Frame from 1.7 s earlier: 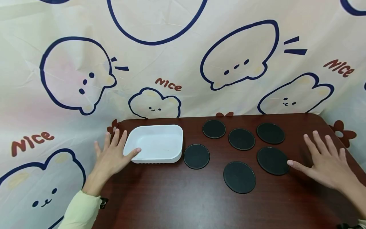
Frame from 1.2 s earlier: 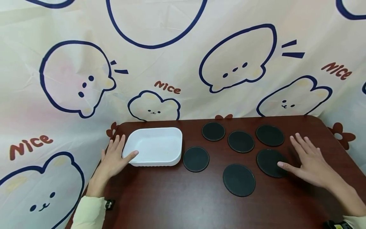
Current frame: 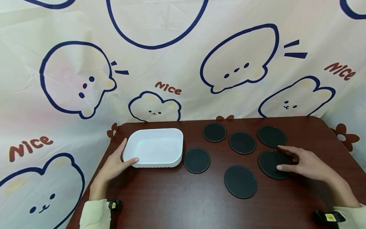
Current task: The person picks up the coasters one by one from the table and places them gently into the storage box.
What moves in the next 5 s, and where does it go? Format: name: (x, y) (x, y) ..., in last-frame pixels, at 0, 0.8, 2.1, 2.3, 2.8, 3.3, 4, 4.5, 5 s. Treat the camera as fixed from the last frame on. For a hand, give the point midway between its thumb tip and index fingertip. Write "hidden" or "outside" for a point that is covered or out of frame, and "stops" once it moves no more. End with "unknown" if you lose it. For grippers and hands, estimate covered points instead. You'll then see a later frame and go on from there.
black round coaster: (275, 165) (275, 165) (277, 156) (275, 149) (251, 142) (231, 137) (211, 137) (199, 138) (188, 138)
right hand: (274, 156) (275, 157) (281, 148) (279, 143) (257, 135) (237, 130) (217, 131) (205, 131) (195, 132)

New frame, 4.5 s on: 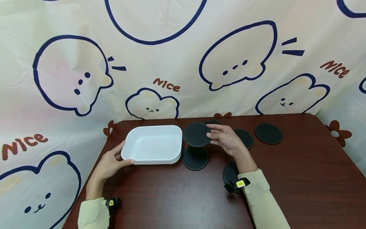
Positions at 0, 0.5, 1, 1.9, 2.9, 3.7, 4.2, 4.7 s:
black round coaster: (197, 135) (187, 135) (178, 137) (164, 141) (165, 145) (165, 149) stops
right hand: (204, 129) (194, 129) (184, 131) (170, 135) (167, 137) (170, 135) (189, 131) (211, 126)

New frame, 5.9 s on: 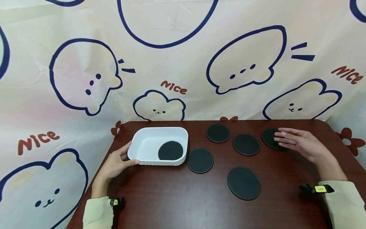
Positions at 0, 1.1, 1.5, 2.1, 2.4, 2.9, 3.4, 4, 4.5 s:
black round coaster: (274, 139) (274, 139) (274, 139) (276, 141) (279, 139) (282, 140) (283, 141) (283, 138) (279, 134)
right hand: (276, 132) (288, 126) (278, 129) (275, 135) (280, 134) (287, 134) (289, 134) (287, 132) (284, 129)

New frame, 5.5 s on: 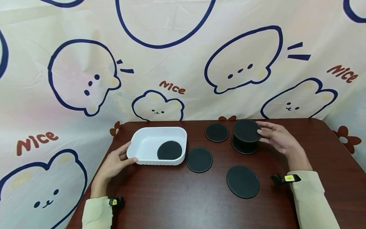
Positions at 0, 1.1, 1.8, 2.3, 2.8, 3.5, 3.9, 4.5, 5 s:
black round coaster: (248, 131) (209, 132) (189, 136) (174, 138) (162, 141) (168, 143) (169, 145) (171, 148) (173, 148)
right hand: (253, 126) (214, 126) (195, 129) (181, 131) (169, 134) (172, 135) (171, 136) (169, 136) (176, 135)

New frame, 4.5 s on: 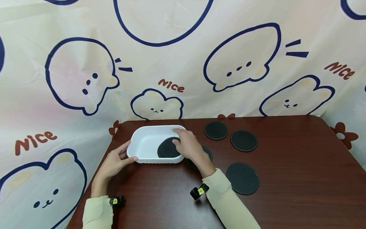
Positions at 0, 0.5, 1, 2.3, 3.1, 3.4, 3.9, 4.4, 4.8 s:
black round coaster: (243, 178) (243, 178) (243, 178) (243, 178) (243, 178) (243, 178) (243, 178) (248, 177) (252, 171)
right hand: (169, 135) (176, 133) (189, 132) (234, 142) (247, 156) (244, 163) (239, 173) (240, 173) (247, 165)

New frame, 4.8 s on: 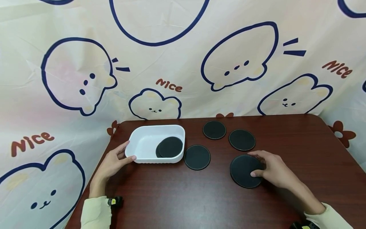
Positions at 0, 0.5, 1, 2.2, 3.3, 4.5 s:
black round coaster: (247, 171) (249, 167) (257, 154) (259, 131) (229, 125) (190, 133)
right hand: (245, 164) (249, 155) (260, 145) (263, 126) (234, 120) (196, 127)

